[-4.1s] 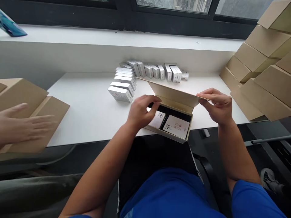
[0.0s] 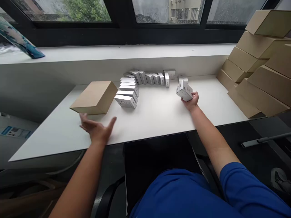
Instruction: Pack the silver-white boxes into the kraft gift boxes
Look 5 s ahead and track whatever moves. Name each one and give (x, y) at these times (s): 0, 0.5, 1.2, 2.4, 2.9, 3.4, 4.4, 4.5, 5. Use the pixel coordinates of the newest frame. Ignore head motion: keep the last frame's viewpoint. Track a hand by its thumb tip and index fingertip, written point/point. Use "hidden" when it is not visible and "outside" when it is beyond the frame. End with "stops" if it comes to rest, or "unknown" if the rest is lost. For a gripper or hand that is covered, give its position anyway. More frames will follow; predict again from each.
kraft gift box: (281, 62) (281, 62) (281, 62) hidden hidden (257, 84) (196, 104) stops
pair of silver-white boxes: (185, 91) (175, 102) (172, 96) (166, 102) (167, 103) (166, 100) (164, 93) (167, 95) (164, 96)
left hand: (121, 121)/(91, 113) (173, 119)/(158, 101) (173, 101)/(167, 98) (168, 101)/(163, 96) (177, 109)/(165, 95) (172, 107)/(161, 92) (168, 102)/(163, 94) (168, 103)/(164, 95) (166, 100)/(160, 97)
right hand: (191, 92)/(188, 90) (182, 106)/(176, 98) (178, 103)/(178, 94) unknown

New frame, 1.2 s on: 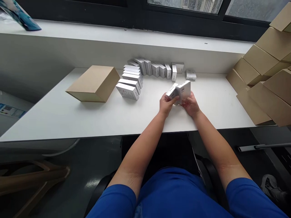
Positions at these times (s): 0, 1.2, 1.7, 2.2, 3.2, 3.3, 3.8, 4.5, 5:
kraft gift box: (280, 85) hidden hidden (272, 90) (202, 104) stops
pair of silver-white boxes: (179, 91) (171, 97) (173, 99) (172, 95) (170, 88) (173, 90) (170, 91) (155, 88) (155, 88)
left hand: (179, 97)/(173, 93) (173, 96)/(168, 91) (182, 106)/(170, 90) (177, 104)/(167, 86) (173, 97)/(169, 89) (172, 99)/(170, 90) (171, 96)/(165, 91) (173, 94)/(165, 84) (189, 101)/(178, 104)

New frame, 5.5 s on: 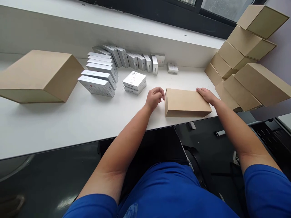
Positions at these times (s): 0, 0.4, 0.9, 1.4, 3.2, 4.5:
kraft gift box: (187, 102) (187, 104) (185, 105) (181, 96) (176, 95) (177, 90)
silver-white box: (172, 68) (172, 68) (172, 68) (172, 68) (172, 68) (188, 63)
left hand: (164, 94)/(164, 97) (161, 101)/(168, 95) (162, 89)/(163, 84) (169, 94)/(168, 96) (164, 91)/(164, 95) (161, 73)/(157, 67)

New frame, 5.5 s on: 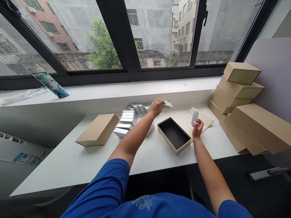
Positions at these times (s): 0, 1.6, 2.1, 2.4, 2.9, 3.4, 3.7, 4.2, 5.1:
pair of silver-white boxes: (151, 128) (151, 128) (151, 128) (151, 128) (151, 128) (149, 126) (147, 128) (149, 128) (172, 137)
silver-white box: (195, 117) (155, 141) (146, 140) (151, 141) (171, 131) (177, 142) (179, 148) (172, 148) (172, 148)
silver-white box: (167, 104) (152, 139) (153, 138) (157, 137) (178, 124) hidden hidden hidden hidden
left hand: (162, 107)/(164, 105) (154, 131)/(158, 132) (157, 131)/(164, 134) (163, 132)/(170, 132) (156, 133)/(155, 125) (150, 132)/(145, 128) (148, 134)/(141, 134) (149, 135)/(147, 124) (165, 138)/(175, 135)
right hand: (195, 122)/(198, 120) (158, 145)/(158, 134) (153, 136)/(156, 123) (150, 155)/(159, 124) (171, 131)/(177, 114) (173, 141)/(177, 138) (172, 137)/(178, 142) (201, 129)/(203, 130) (198, 134)/(199, 134)

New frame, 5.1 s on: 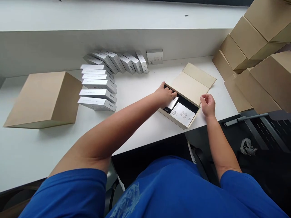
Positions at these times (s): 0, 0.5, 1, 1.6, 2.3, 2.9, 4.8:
kraft gift box: (178, 107) (178, 107) (172, 110) (169, 112) (168, 112) (151, 129) hidden
pair of silver-white boxes: (170, 102) (165, 108) (162, 110) (153, 113) hidden hidden hidden
left hand: (163, 105)/(174, 99) (172, 110)/(171, 106) (167, 110)/(165, 107) (166, 111)/(166, 108) (115, 141)/(106, 115) (133, 142)/(118, 129) unknown
right hand: (202, 97)/(202, 97) (197, 96)/(203, 91) (197, 83)/(205, 77) (195, 78)/(199, 78) (203, 144)/(194, 101) (176, 148)/(174, 111) unknown

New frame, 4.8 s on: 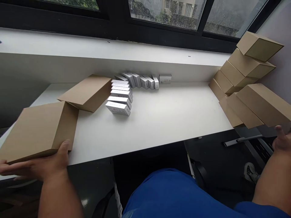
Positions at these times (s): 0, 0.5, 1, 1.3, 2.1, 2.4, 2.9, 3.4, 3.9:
kraft gift box: (265, 105) (239, 113) (216, 121) (176, 123) (174, 121) (175, 120) (177, 118) (175, 118) (169, 116)

